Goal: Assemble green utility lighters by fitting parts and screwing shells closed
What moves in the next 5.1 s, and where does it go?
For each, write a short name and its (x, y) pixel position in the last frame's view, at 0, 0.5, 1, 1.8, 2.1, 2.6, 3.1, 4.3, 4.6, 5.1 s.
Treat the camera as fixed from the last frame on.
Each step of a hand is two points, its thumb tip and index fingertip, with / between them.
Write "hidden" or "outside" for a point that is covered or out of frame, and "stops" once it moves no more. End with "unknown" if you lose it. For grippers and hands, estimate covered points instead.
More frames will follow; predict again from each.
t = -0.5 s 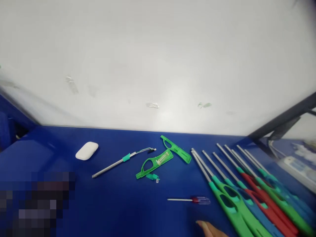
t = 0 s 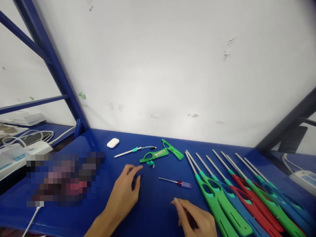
metal nozzle tube with wires: (133, 151) (133, 151) (138, 150) (121, 210) (118, 208) (111, 211) (111, 212) (111, 210) stops
green lighter shell half: (173, 150) (173, 150) (170, 147) (150, 213) (148, 215) (146, 214) stops
left hand: (143, 177)/(142, 169) (141, 167)/(140, 159) (141, 151)/(139, 145) (126, 209)/(132, 205) (122, 209)/(131, 201) (115, 212)/(128, 208) (112, 215)/(126, 205) (115, 215)/(124, 205) (117, 212)/(126, 204) (116, 212)/(124, 207)

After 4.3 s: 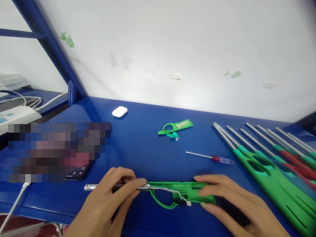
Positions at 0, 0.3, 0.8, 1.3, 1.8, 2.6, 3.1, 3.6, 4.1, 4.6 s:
metal nozzle tube with wires: (127, 187) (125, 187) (126, 186) (126, 186) (130, 187) (137, 189) (135, 193) (137, 193) (140, 191) (139, 190)
green lighter shell half: (178, 192) (176, 191) (179, 191) (179, 191) (181, 188) (185, 188) (187, 189) (185, 189) stops
left hand: (133, 192)/(143, 180) (136, 189)/(146, 180) (135, 189)/(144, 183) (133, 191)/(142, 184) (141, 196)/(151, 182) (141, 188)/(158, 180) (149, 197)/(158, 187) (155, 190)/(159, 182) (145, 183)/(164, 182) (156, 186)/(164, 178)
right hand: (206, 202)/(200, 195) (189, 207)/(187, 190) (195, 197)/(185, 196) (201, 199)/(188, 199) (199, 189)/(185, 192) (197, 189)/(187, 189) (200, 186)/(193, 188) (195, 197)/(186, 196) (199, 196)/(187, 199) (199, 195)/(187, 198)

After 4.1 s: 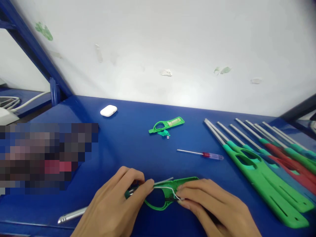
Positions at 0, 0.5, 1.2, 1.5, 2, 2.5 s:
metal nozzle tube with wires: (126, 195) (124, 194) (119, 192) (115, 195) (116, 194) (127, 195)
left hand: (132, 185)/(153, 183) (143, 189)/(153, 179) (129, 197)/(141, 188) (128, 193)/(140, 186) (131, 192)/(139, 187) (161, 135)/(165, 129)

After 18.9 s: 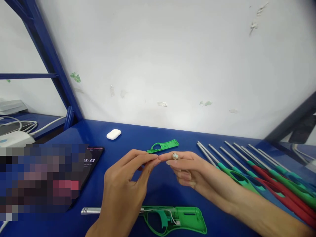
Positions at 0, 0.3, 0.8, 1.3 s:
clear fuel canister: (177, 157) (171, 160) (172, 167) (171, 171)
tiny white square clip: hidden (157, 159) (163, 166) (164, 170)
left hand: (154, 156)/(161, 160) (156, 158)/(157, 162) (162, 162)/(163, 170) (159, 164)/(163, 172)
right hand: (165, 161)/(159, 163) (165, 161)/(156, 156) (163, 171)/(156, 168) (162, 176)/(157, 179)

